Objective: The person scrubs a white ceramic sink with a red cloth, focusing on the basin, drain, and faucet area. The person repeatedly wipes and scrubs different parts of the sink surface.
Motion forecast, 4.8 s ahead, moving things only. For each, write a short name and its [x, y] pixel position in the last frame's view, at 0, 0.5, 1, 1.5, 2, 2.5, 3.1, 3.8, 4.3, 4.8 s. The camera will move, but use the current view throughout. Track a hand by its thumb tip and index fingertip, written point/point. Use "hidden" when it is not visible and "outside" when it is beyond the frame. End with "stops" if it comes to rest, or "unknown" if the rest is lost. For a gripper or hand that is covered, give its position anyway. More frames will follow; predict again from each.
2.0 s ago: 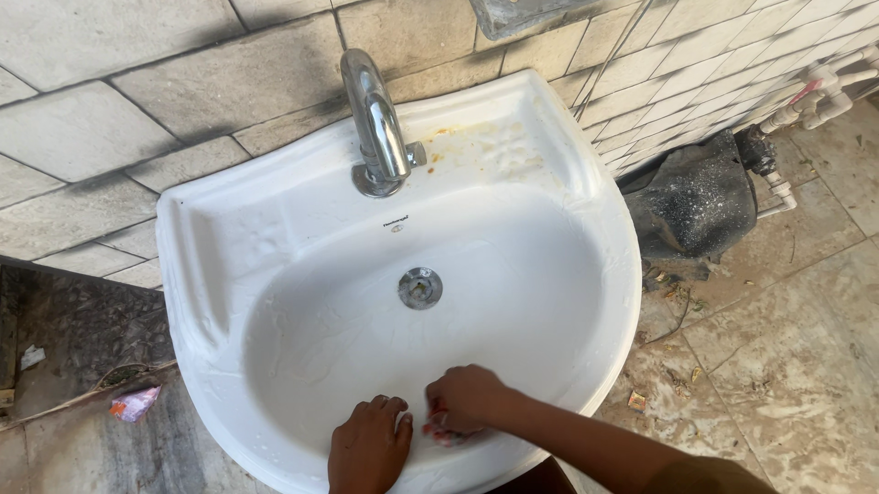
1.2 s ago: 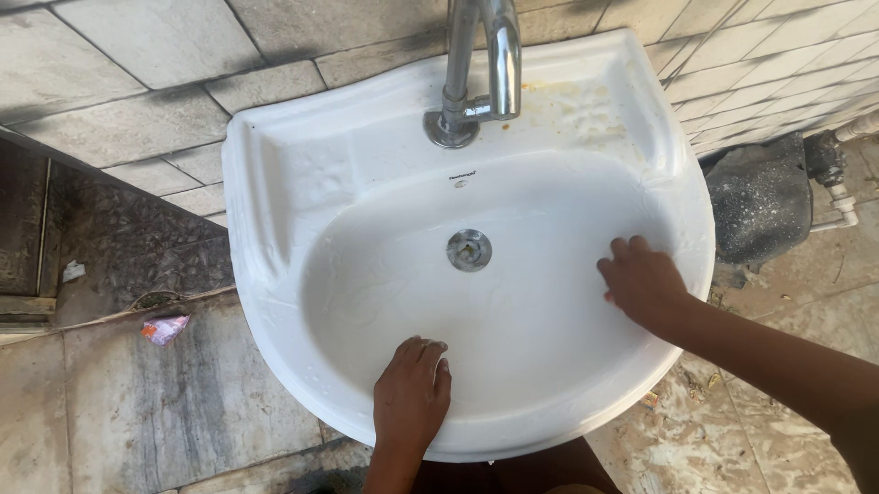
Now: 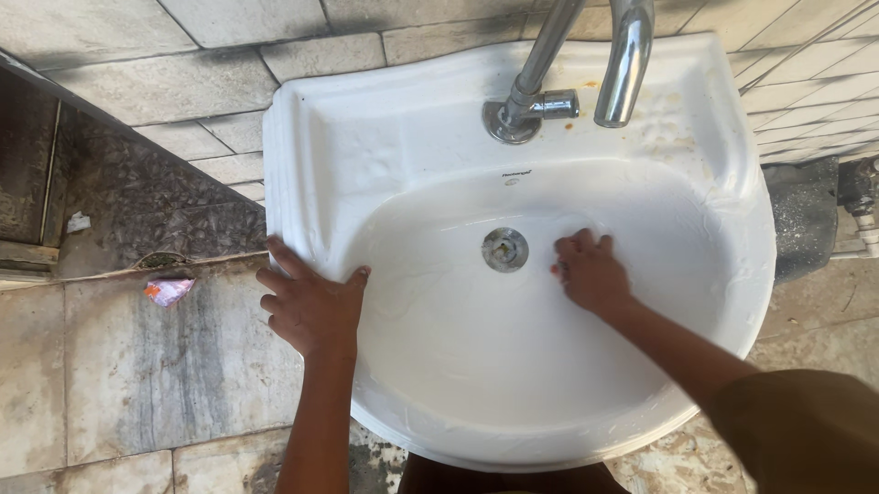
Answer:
red patterned cloth: [559, 269] [543, 254] [504, 261] [520, 270] [523, 230] [555, 251] [563, 257] [517, 287] stops
left hand: [367, 276]/[265, 242] [368, 271]/[266, 240] [368, 264]/[267, 237] [369, 265]/[268, 240] [367, 262]/[266, 240] stops
right hand: [555, 266]/[559, 250] [550, 278]/[539, 255] [518, 268]/[502, 248] [532, 254]/[510, 250] [527, 235]/[515, 216] [552, 251]/[541, 247] [554, 267]/[546, 260] [568, 319]/[555, 314] [552, 263]/[538, 252] [570, 270]/[561, 264]

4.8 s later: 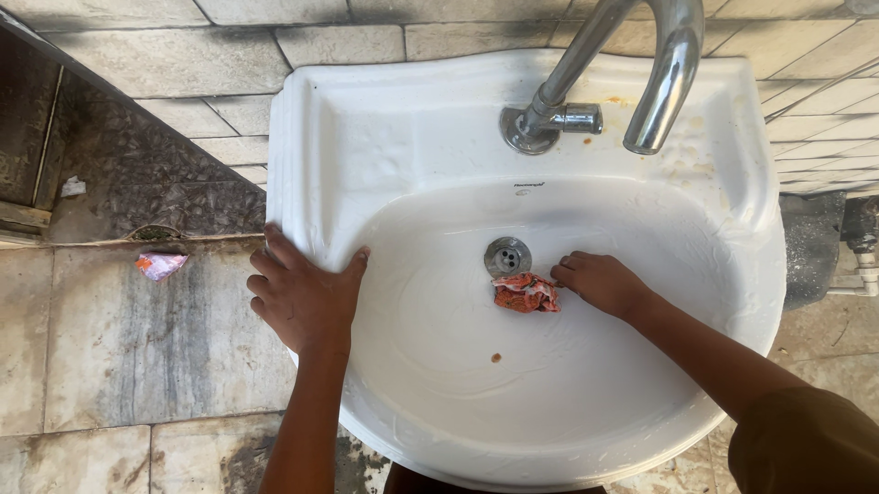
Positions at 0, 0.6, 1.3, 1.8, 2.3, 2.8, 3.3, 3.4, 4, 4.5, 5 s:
left hand: [366, 258]/[266, 233] [365, 259]/[264, 233] [366, 256]/[266, 233] [365, 256]/[264, 233] [365, 257]/[266, 233] [366, 257]/[266, 235] [364, 257]/[266, 235] [364, 258]/[266, 236] [365, 256]/[265, 233] [367, 257]/[287, 223] [564, 327]/[570, 293]
right hand: [570, 283]/[561, 276] [545, 260]/[543, 254] [522, 261]/[519, 256] [531, 273]/[517, 268] [531, 265]/[514, 261] [533, 264]/[517, 262] [527, 260]/[522, 262] [529, 259]/[523, 259] [520, 272]/[519, 270] [531, 257]/[530, 258] [726, 262]/[711, 263]

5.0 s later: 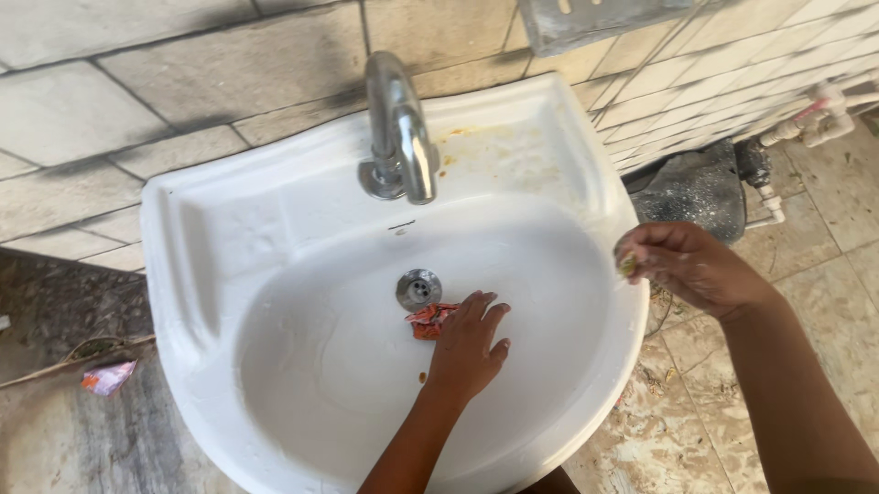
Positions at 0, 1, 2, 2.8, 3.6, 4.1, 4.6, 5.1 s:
red patterned cloth: [431, 321] [441, 275] [426, 302] [415, 398] [424, 264] [537, 226] [562, 124] [560, 163]
left hand: [502, 342]/[503, 308] [392, 342]/[377, 321] [331, 342]/[316, 312] [327, 352]/[300, 322] [322, 349]/[293, 315] [384, 284]/[358, 251] [469, 212]/[445, 186] [550, 118]/[523, 90]
right hand: [637, 258]/[626, 260] [464, 301]/[446, 279] [457, 317]/[438, 309] [448, 402]/[423, 378] [454, 274]/[448, 261] [530, 230]/[547, 220] [571, 157]/[566, 131] [551, 177]/[537, 164]

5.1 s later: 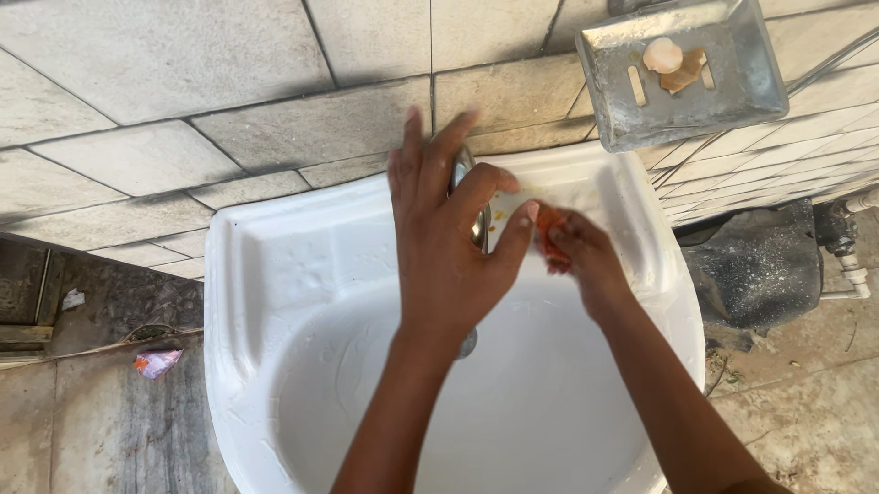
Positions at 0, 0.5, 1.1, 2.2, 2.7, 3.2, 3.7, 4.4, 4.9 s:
red patterned cloth: [551, 236] [491, 310] [493, 310] [586, 205] [570, 224] [566, 202] [534, 202] [551, 201] [522, 203]
chrome gooseneck faucet: [471, 192] [471, 192] [469, 184] [409, 193] [388, 176] [399, 170] stops
left hand: [533, 207]/[506, 183] [417, 205]/[420, 192] [486, 231]/[478, 203] [481, 241]/[485, 244] [457, 255]/[457, 247] [434, 272]/[420, 247] [478, 259]/[422, 241] [443, 286]/[393, 221] [437, 293]/[400, 224]
right hand: [551, 232]/[538, 218] [529, 266]/[471, 277] [533, 264]/[470, 275] [578, 210]/[574, 190] [561, 238]/[546, 218] [561, 217]/[551, 198] [533, 215]/[524, 203] [535, 202]/[537, 190] [519, 203]/[519, 202]

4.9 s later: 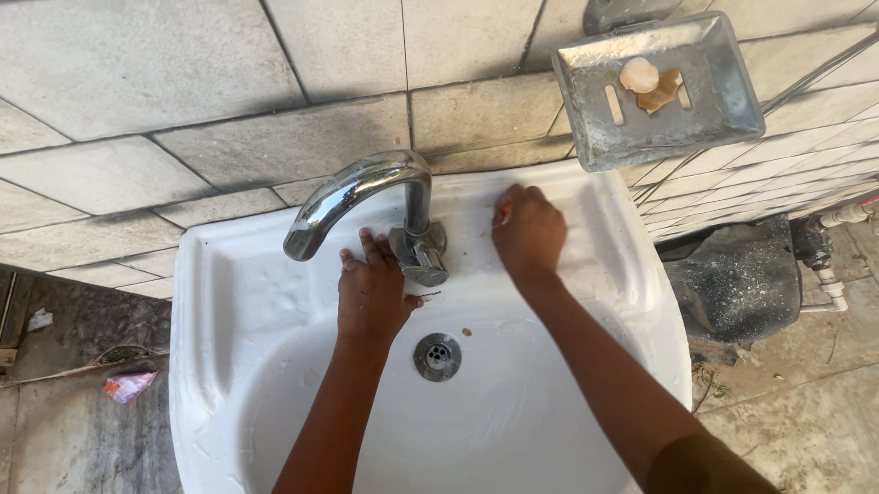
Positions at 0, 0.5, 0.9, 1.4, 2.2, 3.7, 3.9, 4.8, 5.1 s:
red patterned cloth: [503, 214] [472, 224] [476, 227] [449, 196] [555, 177] [473, 208] [528, 192] [510, 217] [489, 221]
right hand: [500, 215]/[500, 214] [479, 219]/[483, 216] [480, 214]/[481, 213] [453, 211]/[449, 185] [540, 197]/[528, 172] [486, 232]/[460, 216] [529, 222]/[511, 201] [512, 217]/[509, 204] [489, 223]/[492, 208]

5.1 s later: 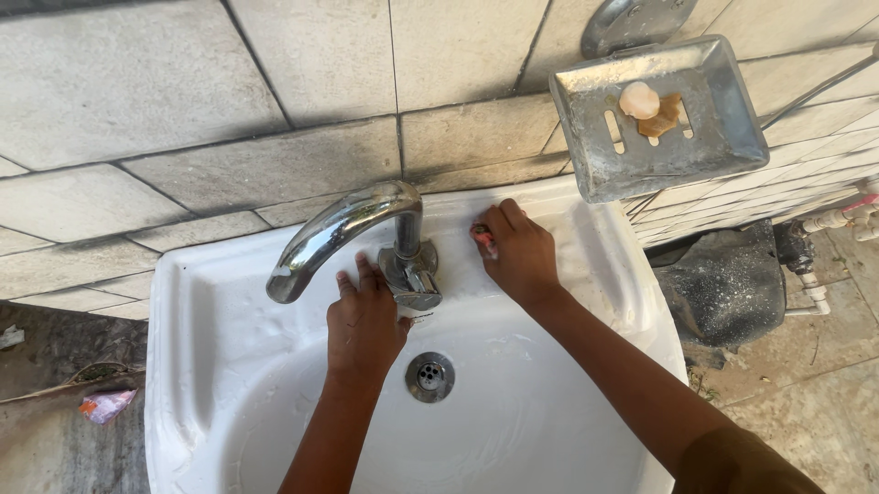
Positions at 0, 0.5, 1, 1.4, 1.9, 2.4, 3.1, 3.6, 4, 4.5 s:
red patterned cloth: [483, 239] [497, 233] [494, 232] [590, 212] [572, 199] [571, 197] [510, 203] [548, 208] [447, 263] [455, 296]
right hand: [484, 240]/[487, 226] [496, 237]/[502, 221] [489, 231]/[498, 218] [581, 209]/[582, 182] [546, 203]/[540, 187] [554, 210]/[550, 184] [506, 212]/[505, 176] [553, 231]/[532, 198] [454, 285]/[438, 257] [466, 302]/[450, 277]

